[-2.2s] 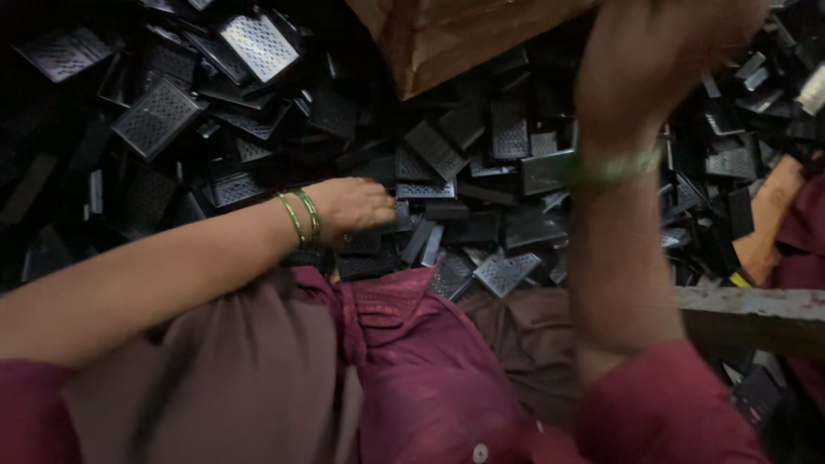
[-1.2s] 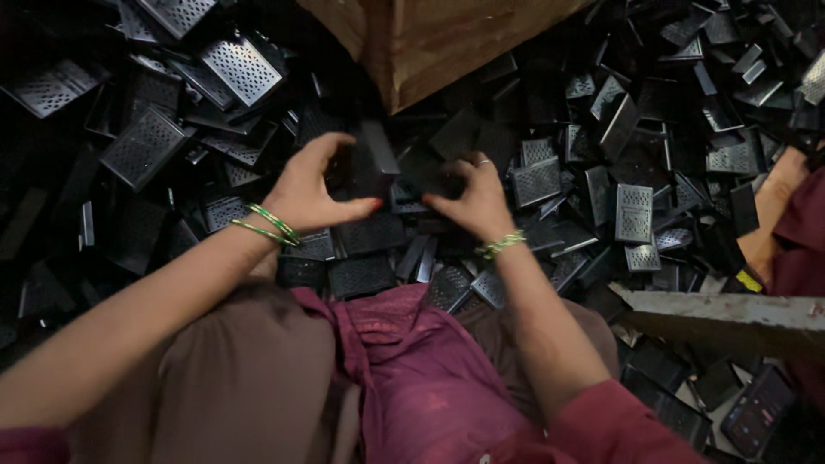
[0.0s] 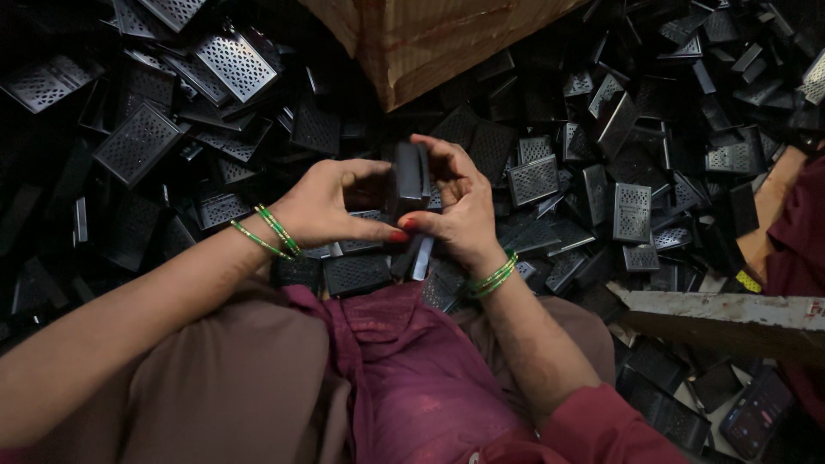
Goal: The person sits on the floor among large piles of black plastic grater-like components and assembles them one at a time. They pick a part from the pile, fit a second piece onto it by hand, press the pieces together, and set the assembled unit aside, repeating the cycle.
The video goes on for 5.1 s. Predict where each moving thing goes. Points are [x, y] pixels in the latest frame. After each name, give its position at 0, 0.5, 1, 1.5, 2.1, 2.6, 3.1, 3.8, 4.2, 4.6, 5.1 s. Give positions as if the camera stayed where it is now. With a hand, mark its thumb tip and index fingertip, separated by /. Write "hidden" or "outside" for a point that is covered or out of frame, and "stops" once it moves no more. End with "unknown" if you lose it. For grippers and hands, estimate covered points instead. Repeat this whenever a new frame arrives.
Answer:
black perforated grater body: [405, 180] [399, 181] [399, 188] [396, 186] [384, 180] [387, 177] [390, 179] hidden hidden hidden hidden
black perforated grater plate: [423, 175] [413, 181] [413, 189] [409, 187] [405, 188] [387, 191] [391, 193] hidden hidden hidden hidden
left hand: [392, 237]/[401, 174] [387, 238]/[389, 166] [378, 237]/[382, 160] [378, 233]/[383, 157] [369, 219]/[390, 171] [358, 171]/[365, 151] [359, 172]/[363, 154] [305, 233]/[330, 203] [284, 240]/[312, 222] [294, 236]/[309, 220] [297, 165]/[299, 160]
right hand: [403, 224]/[421, 139] [386, 224]/[412, 149] [385, 234]/[408, 152] [384, 231]/[405, 152] [378, 219]/[405, 149] [407, 185]/[407, 157] [443, 165]/[422, 155] unknown

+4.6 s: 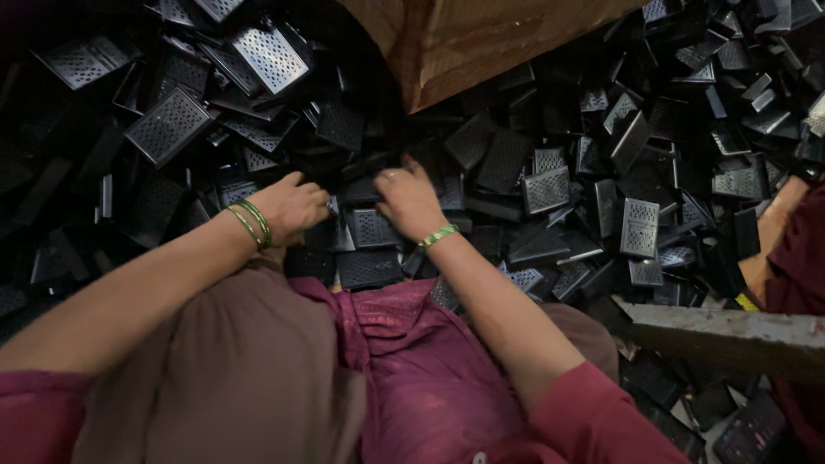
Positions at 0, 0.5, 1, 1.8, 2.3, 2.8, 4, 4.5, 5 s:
black perforated grater body: hidden hidden [406, 119] [411, 167] [398, 150] [403, 151] [372, 137] hidden hidden
black perforated grater plate: hidden hidden [425, 195] [444, 146] [416, 154] [420, 152] [380, 140] hidden hidden
left hand: [306, 229]/[321, 214] [315, 159]/[318, 154] [358, 91]/[375, 87] [420, 216]/[411, 157] [408, 204]/[421, 155] [401, 198]/[406, 138] [355, 103]/[345, 124] [371, 175]/[340, 165] [367, 226]/[334, 204]
right hand: [367, 195]/[367, 175] [452, 182]/[460, 151] [424, 225]/[440, 171] [446, 182]/[422, 150] [419, 201]/[418, 148] [409, 216]/[425, 143] [400, 173]/[393, 161] [557, 63]/[602, 27] unknown

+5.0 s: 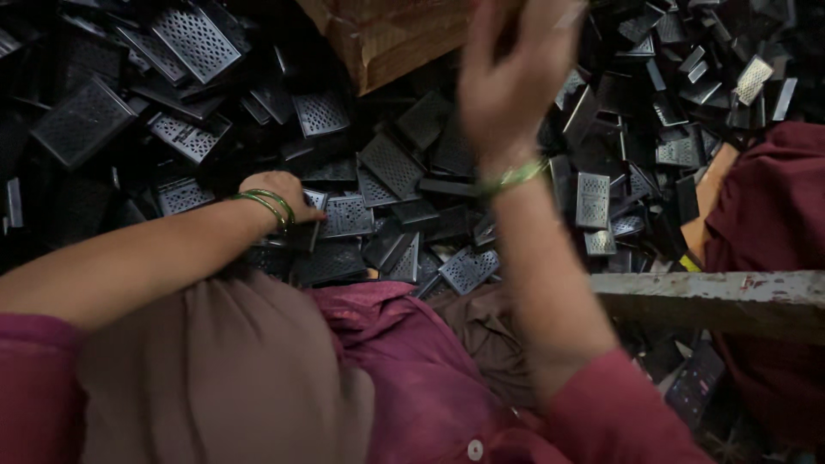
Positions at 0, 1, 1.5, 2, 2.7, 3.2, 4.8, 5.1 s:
black perforated grater plate: [305, 217] [337, 141] [345, 158] [353, 170] [348, 172] [340, 127] hidden hidden
black perforated grater body: [391, 165] [362, 163] [358, 165] [364, 176] [365, 176] [352, 124] hidden hidden
black perforated grater plate: [82, 121] [82, 121] [82, 121] [82, 121] [82, 121] [82, 121] [112, 95] [265, 89]
left hand: [327, 215]/[290, 195] [331, 186]/[333, 135] [340, 213]/[355, 141] [347, 220]/[362, 145] [348, 223]/[362, 144] [337, 121]/[306, 92] [158, 131]/[90, 71] [283, 135]/[266, 81]

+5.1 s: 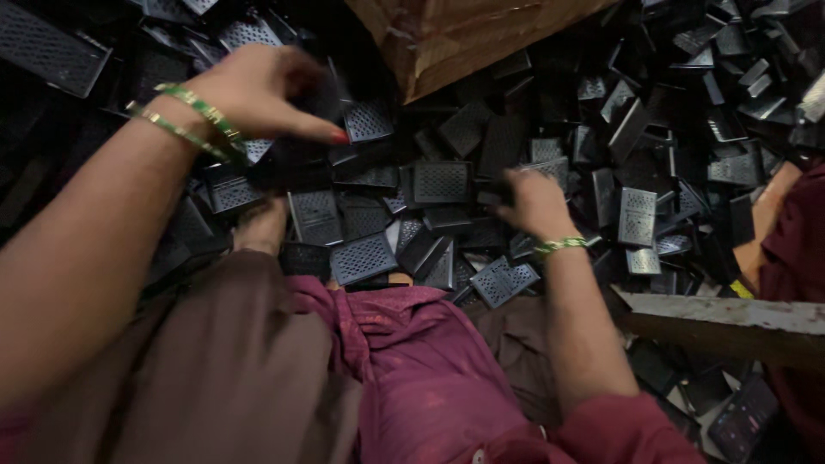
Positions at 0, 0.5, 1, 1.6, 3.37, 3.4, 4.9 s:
black perforated grater plate: [316, 97] [408, 168] [403, 180] [402, 176] hidden hidden hidden
black perforated grater body: [500, 196] [444, 169] [426, 174] [410, 172] hidden hidden hidden
black perforated grater body: hidden hidden hidden hidden [367, 178] [368, 178] [405, 171]
left hand: [331, 141]/[317, 89] [410, 178]/[418, 145] [404, 184]/[405, 149] [403, 191]/[397, 138] [349, 199]/[346, 157] [352, 199]/[349, 158] [413, 187]/[391, 183]
right hand: [489, 203]/[499, 173] [473, 159]/[468, 130] [431, 183]/[437, 137] [420, 199]/[424, 142] unknown

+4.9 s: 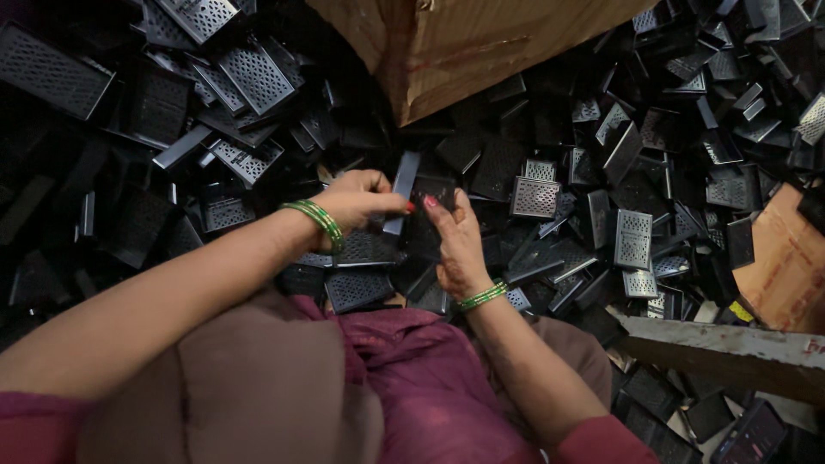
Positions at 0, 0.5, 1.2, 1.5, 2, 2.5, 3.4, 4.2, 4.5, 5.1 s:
black perforated grater body: [401, 192] [419, 195] [429, 198] [439, 191] [438, 184] hidden hidden hidden hidden hidden
black perforated grater plate: [432, 206] [442, 199] [443, 201] [449, 193] [442, 189] hidden hidden hidden hidden hidden
black perforated grater body: hidden hidden hidden hidden hidden [369, 208] [356, 187] [348, 148] [357, 169] [367, 183]
black perforated grater plate: hidden hidden hidden hidden hidden hidden [401, 210] [402, 176] [390, 188] [386, 206]
left hand: [408, 208]/[387, 203] [416, 240]/[414, 173] [432, 248]/[434, 174] [439, 224]/[445, 184] [411, 172]/[407, 171] [348, 237]/[354, 228] [344, 187]/[332, 186] [358, 173]/[362, 178] [382, 181]/[389, 178] [394, 187]/[361, 172]
right hand: [432, 198]/[430, 187] [454, 197]/[449, 162] [414, 233]/[446, 164] [459, 200]/[459, 159] [480, 175]/[501, 147] outside [414, 201]/[429, 179] [406, 202]/[426, 162] [388, 219]/[398, 176] [379, 215]/[387, 179]

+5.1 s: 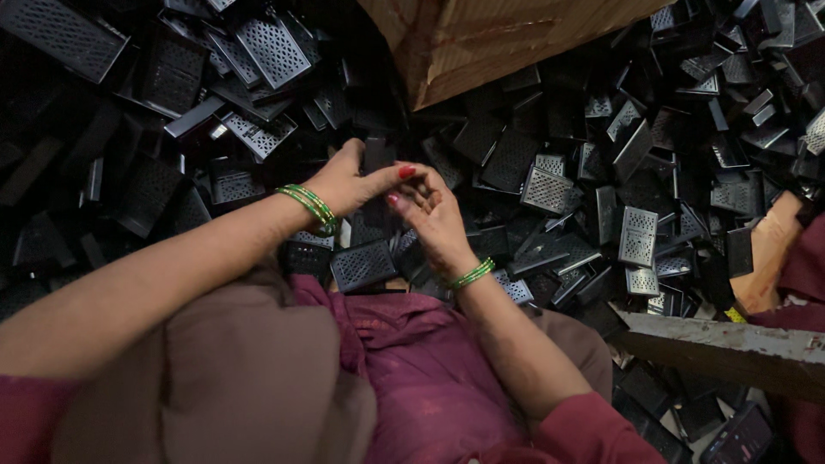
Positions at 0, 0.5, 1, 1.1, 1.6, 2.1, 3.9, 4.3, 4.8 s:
black perforated grater body: [376, 168] [374, 158] [390, 170] [391, 170] [394, 172] [392, 179] hidden hidden hidden
black perforated grater plate: [396, 191] [394, 184] [406, 172] [407, 172] [408, 173] [405, 180] hidden hidden hidden
black perforated grater plate: hidden hidden hidden hidden hidden hidden [420, 198] [411, 195] [442, 164]
left hand: [404, 172]/[370, 157] [399, 194]/[377, 148] [405, 226]/[393, 159] [404, 228]/[388, 160] [406, 231]/[385, 155] [407, 219]/[391, 156] [337, 220]/[356, 219] [335, 220]/[339, 216] [336, 186]/[334, 174]
right hand: [388, 199]/[397, 163] [390, 228]/[408, 159] [400, 220]/[416, 154] [398, 220]/[416, 155] [392, 222]/[415, 156] [389, 220]/[416, 157] outside [403, 209]/[378, 182] [416, 168]/[445, 138]

